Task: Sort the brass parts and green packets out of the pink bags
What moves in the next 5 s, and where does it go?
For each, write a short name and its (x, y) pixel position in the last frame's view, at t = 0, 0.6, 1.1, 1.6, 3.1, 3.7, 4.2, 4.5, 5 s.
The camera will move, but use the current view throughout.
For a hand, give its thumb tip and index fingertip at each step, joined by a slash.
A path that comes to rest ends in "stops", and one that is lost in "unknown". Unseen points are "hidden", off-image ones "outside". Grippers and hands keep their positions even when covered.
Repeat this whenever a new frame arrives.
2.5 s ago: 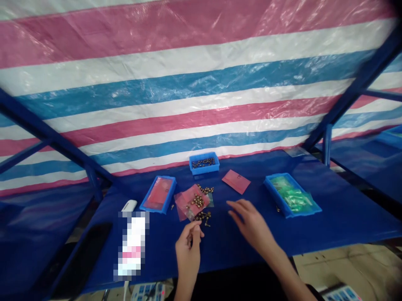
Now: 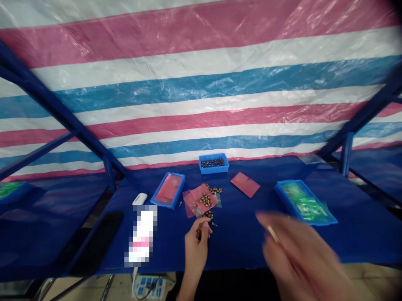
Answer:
pile of pink bags with brass parts: (200, 200) (200, 200) (200, 200) (200, 200) (200, 200) (205, 198) (211, 192) stops
small brass part: hidden hidden (224, 200) (239, 167) (218, 168) hidden hidden hidden hidden
left hand: (207, 223)/(210, 221) (207, 222)/(210, 221) (207, 223)/(210, 222) (207, 223)/(211, 222) (206, 227)/(209, 223) (215, 217)/(207, 188) (206, 176)/(209, 175) (188, 166)/(198, 170) (192, 165)/(199, 171)
right hand: (250, 216)/(239, 202) (224, 198)/(219, 190) (226, 201)/(224, 202) (234, 190)/(237, 171) (220, 173)/(216, 167) (210, 191)/(211, 187) (221, 180)/(218, 179) (219, 162)/(217, 158) (217, 163)/(218, 161)

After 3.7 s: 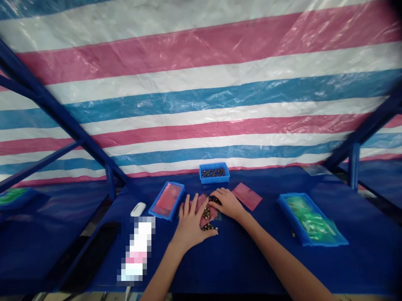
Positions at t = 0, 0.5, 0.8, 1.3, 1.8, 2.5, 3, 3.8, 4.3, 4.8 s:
pile of pink bags with brass parts: (205, 210) (211, 203) stops
left hand: (215, 231)/(207, 199) (206, 187)/(210, 186) (188, 176)/(198, 180) (192, 175)/(200, 181) stops
right hand: (210, 202)/(212, 198) (222, 191)/(218, 189) (220, 173)/(218, 168) (217, 174)/(219, 171) (220, 188)/(221, 190) (220, 186)/(220, 188) (220, 195)/(220, 197) (229, 200)/(230, 203) (220, 185)/(219, 184) (221, 193)/(221, 192)

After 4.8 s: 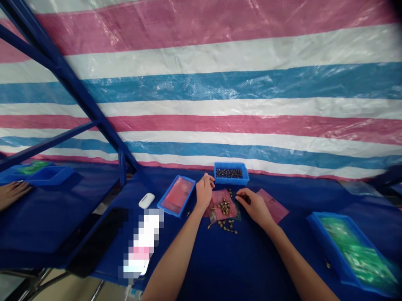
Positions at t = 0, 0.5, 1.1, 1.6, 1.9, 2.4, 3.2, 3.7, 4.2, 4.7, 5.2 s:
right hand: (238, 197)/(238, 196) (235, 188)/(235, 185) (234, 202)/(233, 195) (234, 198)/(234, 198) (238, 197)/(236, 196) (239, 181)/(237, 174) (238, 197)/(240, 198) (240, 186)/(237, 179) (234, 194)/(230, 189) (234, 195)/(232, 193) (235, 194)/(236, 195)

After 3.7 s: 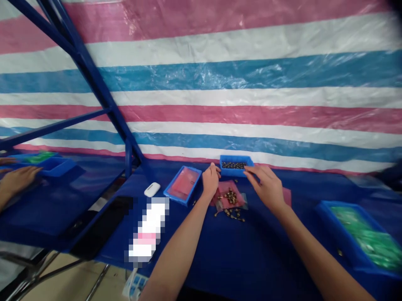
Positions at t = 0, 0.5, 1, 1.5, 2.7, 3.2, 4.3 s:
left hand: (213, 162)/(222, 172) (213, 162)/(221, 172) (213, 162)/(220, 171) (216, 165)/(223, 174) (221, 165)/(226, 176) (219, 164)/(225, 175) (216, 163)/(222, 174)
right hand: (247, 172)/(244, 166) (240, 183)/(236, 179) (240, 184)/(238, 183) (241, 183)/(242, 184) (241, 196)/(237, 196) (243, 195)/(241, 194) (256, 206)/(254, 203)

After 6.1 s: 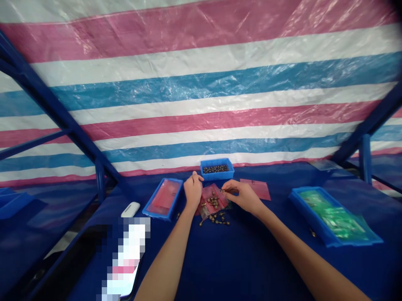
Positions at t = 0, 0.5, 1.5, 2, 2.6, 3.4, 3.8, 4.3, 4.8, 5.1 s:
right hand: (224, 194)/(222, 192) (222, 161)/(222, 152) (221, 203)/(220, 206) (222, 204)/(221, 207) (220, 192)/(217, 190) (223, 206)/(222, 206) (226, 177)/(227, 169) (218, 197)/(215, 196) (216, 182)/(215, 177) (220, 191)/(218, 189)

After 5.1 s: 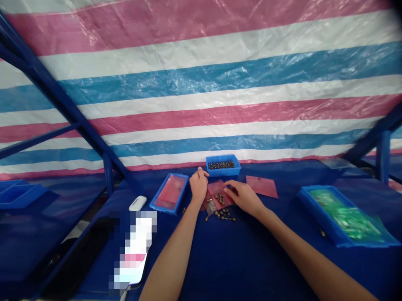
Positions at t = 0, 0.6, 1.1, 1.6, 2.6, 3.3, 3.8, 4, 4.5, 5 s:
right hand: (227, 188)/(224, 186) (225, 196)/(223, 197) (234, 177)/(233, 165) (224, 201)/(221, 200) (234, 179)/(235, 165) (227, 195)/(225, 196) (232, 180)/(235, 165) (230, 185)/(229, 182) (225, 202)/(223, 203) (232, 180)/(230, 176)

